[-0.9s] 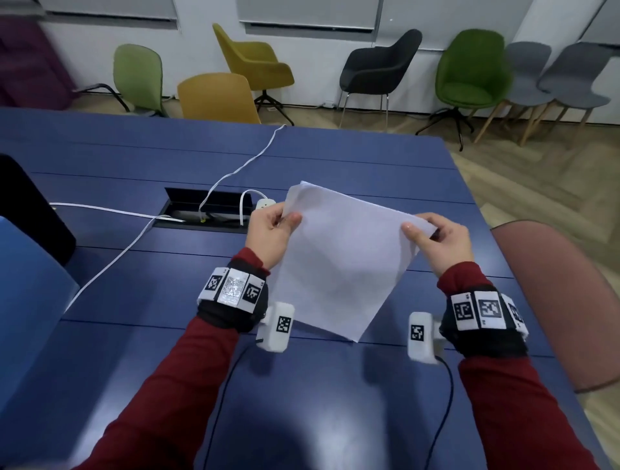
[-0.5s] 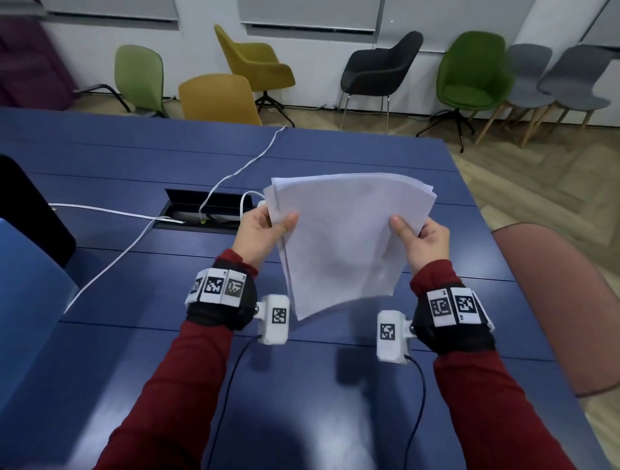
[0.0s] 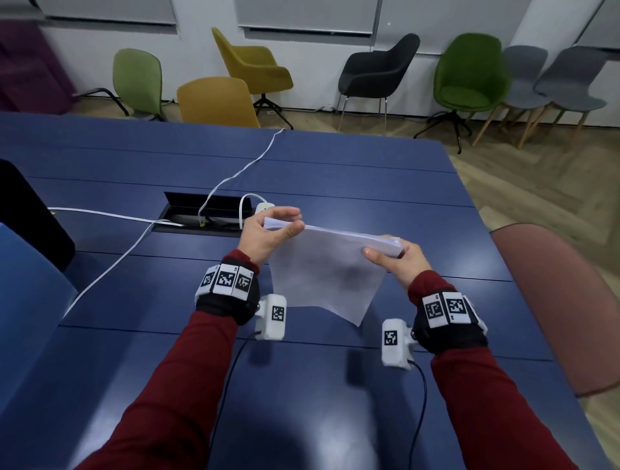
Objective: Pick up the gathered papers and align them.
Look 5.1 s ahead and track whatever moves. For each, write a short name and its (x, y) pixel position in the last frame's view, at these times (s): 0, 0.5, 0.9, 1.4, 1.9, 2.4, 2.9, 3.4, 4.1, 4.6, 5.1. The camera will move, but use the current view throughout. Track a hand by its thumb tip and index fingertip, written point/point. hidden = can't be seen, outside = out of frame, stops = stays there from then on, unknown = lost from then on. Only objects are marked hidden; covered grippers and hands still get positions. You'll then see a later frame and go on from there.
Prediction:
left hand: (303, 225)/(299, 215) (289, 209)/(294, 210) (282, 213)/(287, 214) (295, 215)/(287, 230) (290, 264)/(297, 261) (283, 230)/(299, 225) (284, 231)/(297, 229) (286, 262)/(295, 226) (291, 270)/(290, 241) (288, 235)/(296, 234) (291, 265)/(294, 239)
right hand: (364, 253)/(366, 243) (355, 255)/(356, 240) (376, 225)/(369, 228) (390, 220)/(380, 235) (365, 248)/(364, 242) (372, 250)/(373, 248) (376, 238)/(371, 245) (379, 234)/(387, 269) (381, 231)/(387, 265) (391, 228)/(383, 260) (369, 244)/(368, 245)

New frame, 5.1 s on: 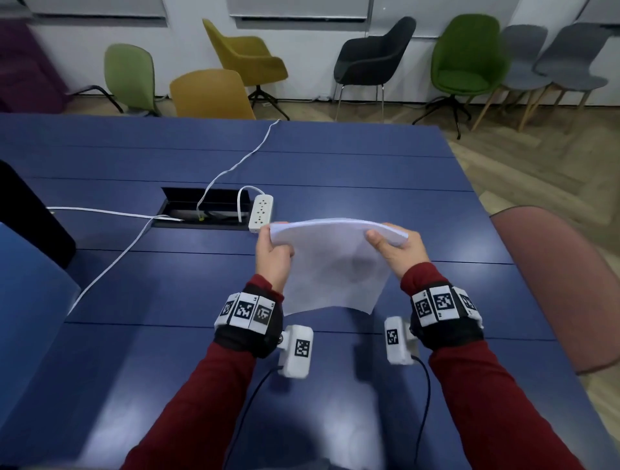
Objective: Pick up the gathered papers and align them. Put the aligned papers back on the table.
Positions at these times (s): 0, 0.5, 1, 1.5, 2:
stack of white papers: (333, 266) (351, 265) (338, 281) (342, 280) (344, 279)
left hand: (290, 253)/(291, 228) (308, 284)/(312, 276) (310, 299)/(311, 300) (300, 327)/(298, 326) (299, 324)/(293, 337)
right hand: (367, 230)/(365, 231) (397, 197)/(396, 204) (382, 314)/(377, 309) (382, 328)/(386, 324) (386, 323)/(395, 328)

